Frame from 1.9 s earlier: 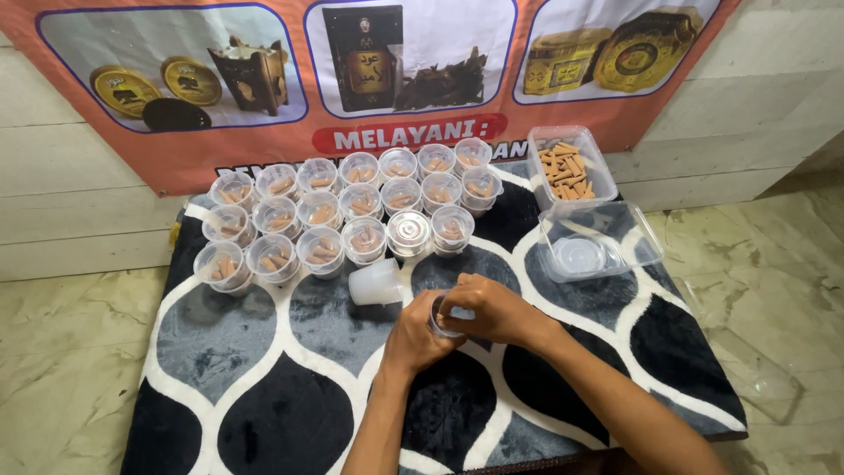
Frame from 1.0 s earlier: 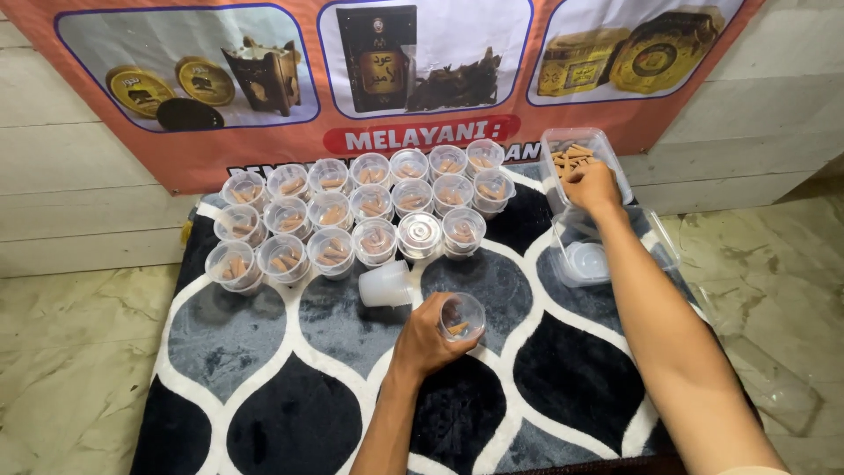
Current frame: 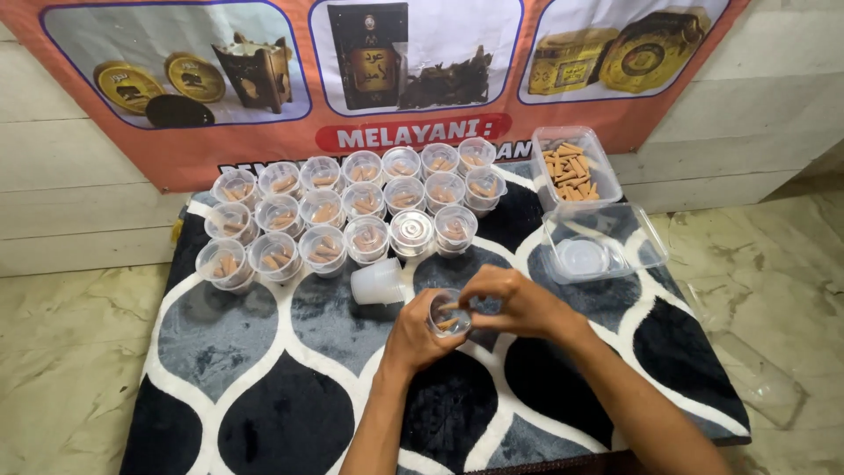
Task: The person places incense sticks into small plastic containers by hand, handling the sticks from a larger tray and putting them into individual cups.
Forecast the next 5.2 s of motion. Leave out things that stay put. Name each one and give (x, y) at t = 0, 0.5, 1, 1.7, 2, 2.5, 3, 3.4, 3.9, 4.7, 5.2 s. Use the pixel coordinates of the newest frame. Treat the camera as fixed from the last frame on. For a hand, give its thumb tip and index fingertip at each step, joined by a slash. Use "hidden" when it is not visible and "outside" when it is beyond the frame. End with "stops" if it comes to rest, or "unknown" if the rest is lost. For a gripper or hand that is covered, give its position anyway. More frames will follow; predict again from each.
brown incense cone: hidden hidden hidden hidden (535, 196) (442, 309) (444, 310) (441, 310) (439, 313) hidden hidden
brown incense cone: hidden hidden hidden hidden hidden hidden hidden hidden (592, 162) (444, 319) hidden
right hand: (469, 316)/(457, 303) (492, 264)/(480, 250) (572, 192)/(573, 178) (575, 193)/(571, 178) (544, 183)/(544, 173) (443, 295)/(445, 287) (542, 176)/(545, 174) (575, 192)/(575, 181) (577, 172)/(590, 163) (467, 277)/(460, 262) (562, 194)/(561, 187)

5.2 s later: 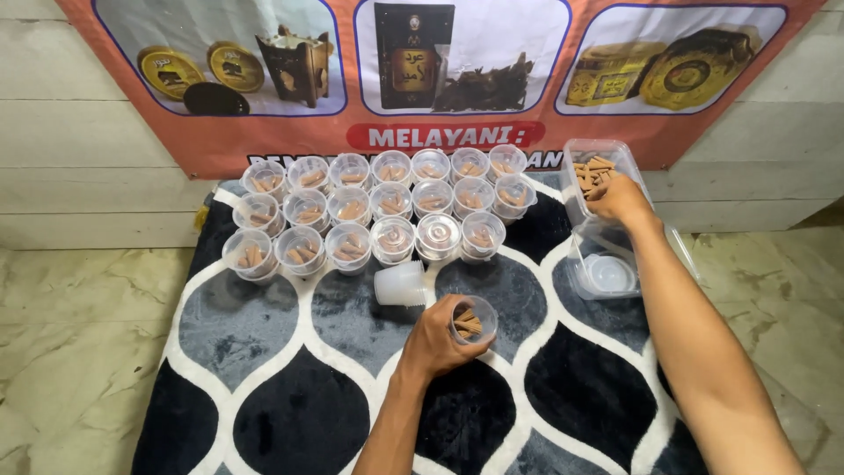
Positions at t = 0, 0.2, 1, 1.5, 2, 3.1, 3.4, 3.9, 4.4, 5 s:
clear round plastic lid: hidden hidden hidden hidden hidden (596, 269) (602, 265) (627, 256) (633, 247) (478, 324)
right hand: (587, 205)/(586, 199) (593, 201)/(592, 204) (470, 324)/(476, 319) (480, 267)/(478, 260) (604, 265)/(623, 256) (584, 289)/(605, 262) (585, 282)/(618, 253) (608, 266)/(628, 235) (606, 254)/(631, 218) (471, 351)/(487, 284)

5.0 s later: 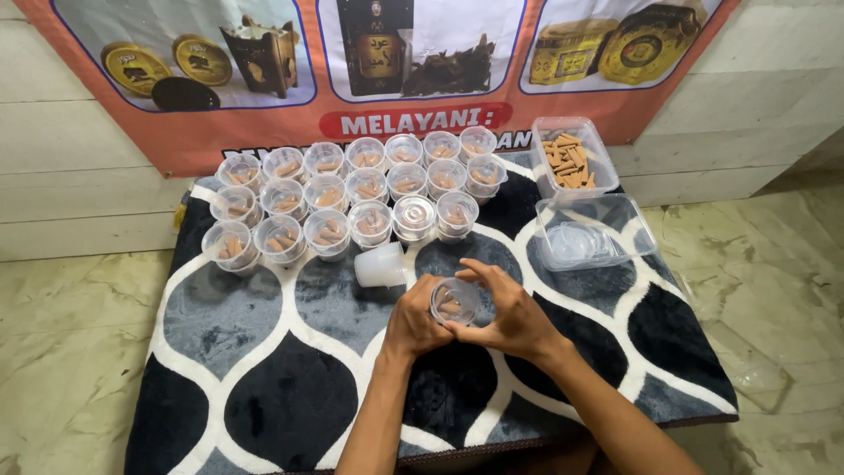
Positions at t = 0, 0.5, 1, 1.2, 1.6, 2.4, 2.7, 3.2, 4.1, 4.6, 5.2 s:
clear plastic cup: (454, 303) (451, 303) (452, 303) (455, 301) (455, 301) (452, 307) (446, 303) (445, 306) (445, 323) stops
clear round plastic lid: (456, 300) (452, 299) (452, 300) (455, 299) (455, 297) (452, 303) (446, 298) (445, 302) (445, 318) stops
left hand: (472, 316)/(451, 292) (468, 316)/(451, 290) (466, 302)/(451, 280) (477, 323)/(451, 269) (453, 292)/(449, 274) (447, 284)/(456, 279) (432, 279)/(441, 273) (433, 281)/(443, 276) (443, 291)/(449, 302) (422, 297)/(444, 303) (447, 303)/(442, 306)
right hand: (451, 327)/(462, 261) (442, 326)/(464, 266) (455, 298)/(449, 276) (458, 294)/(457, 275) (452, 296)/(462, 273) (465, 283)/(457, 280) (450, 299)/(447, 291) (444, 307)/(441, 307) (438, 330)/(455, 333) (439, 325)/(445, 326) (434, 331)/(449, 333)

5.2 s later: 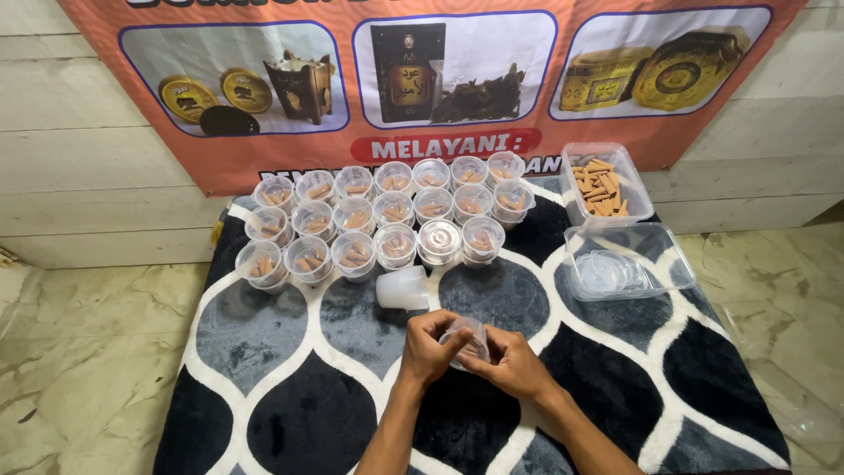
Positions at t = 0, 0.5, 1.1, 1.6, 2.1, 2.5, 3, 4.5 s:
left hand: (472, 329)/(467, 332) (481, 336)/(460, 336) (476, 331)/(464, 334) (469, 324)/(468, 319) (456, 317)/(471, 321) (468, 323)/(461, 333) (454, 319)/(474, 324) (479, 331)/(461, 345)
right hand: (458, 357)/(473, 359) (455, 377)/(454, 342) (451, 385)/(452, 347) (453, 373)/(474, 364) (459, 368)/(458, 349) (453, 373)/(470, 368) (473, 356)/(470, 359) (455, 380)/(475, 373)

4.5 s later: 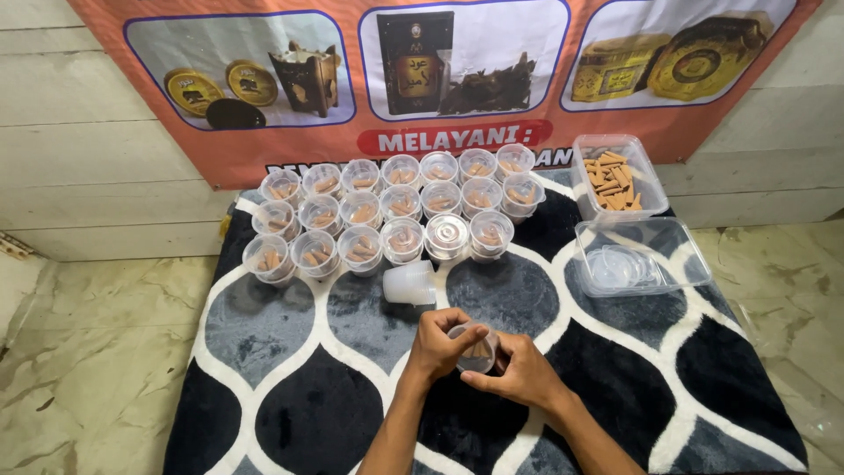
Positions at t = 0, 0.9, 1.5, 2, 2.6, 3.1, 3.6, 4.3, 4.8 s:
clear plastic cup: (473, 348) (468, 342) (505, 310) (535, 251) (528, 239) stops
clear round plastic lid: (473, 344) (469, 339) (505, 307) (535, 247) (528, 235) stops
stack of nested translucent plastic cups: (409, 284) (409, 284) (409, 284) (409, 284) (409, 284) (407, 284) (424, 295) (408, 298) (407, 288)
left hand: (487, 327)/(469, 341) (465, 303)/(452, 336) (466, 304)/(475, 306) (496, 326)/(485, 324) (468, 311)/(459, 312) (431, 287)/(374, 275) (448, 296)/(412, 278) (435, 303)/(395, 283) (427, 288)/(399, 284)
right hand: (463, 376)/(483, 369) (462, 379)/(493, 346) (488, 333)/(517, 301) (516, 264)/(554, 252) (509, 263)/(546, 253) (459, 302)/(453, 297) (453, 309)/(442, 308) (480, 297)/(475, 299) (491, 290)/(489, 294)

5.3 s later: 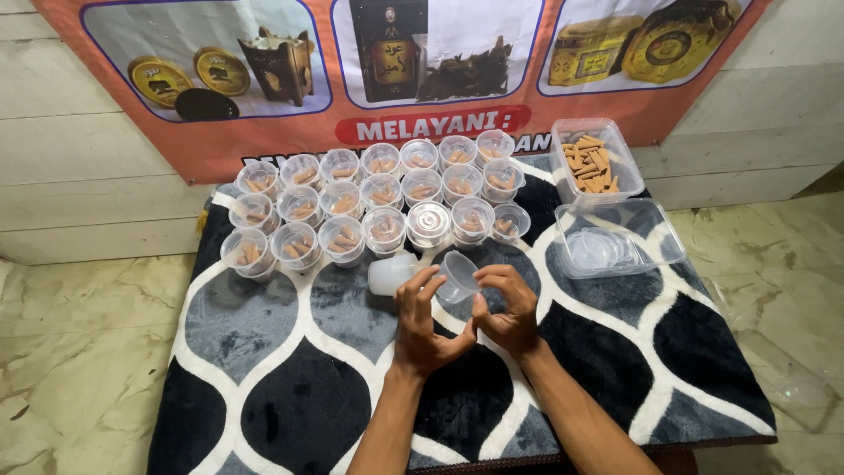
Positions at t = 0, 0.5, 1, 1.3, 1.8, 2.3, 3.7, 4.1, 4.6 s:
clear plastic cup: (456, 278) (466, 310) (463, 315) (465, 315) (465, 314) (462, 315) stops
left hand: (473, 318)/(446, 278) (487, 328)/(457, 284) (475, 331)/(460, 299) (479, 330)/(462, 301) (480, 329)/(461, 298) (480, 330)/(460, 299) stops
right hand: (474, 290)/(478, 289) (520, 257)/(522, 254) (569, 167)/(575, 170) (573, 168)/(573, 174) (586, 176)/(583, 182) (570, 173)/(576, 181) (489, 310)/(477, 277) (573, 165)/(574, 174) (578, 161)/(584, 165)

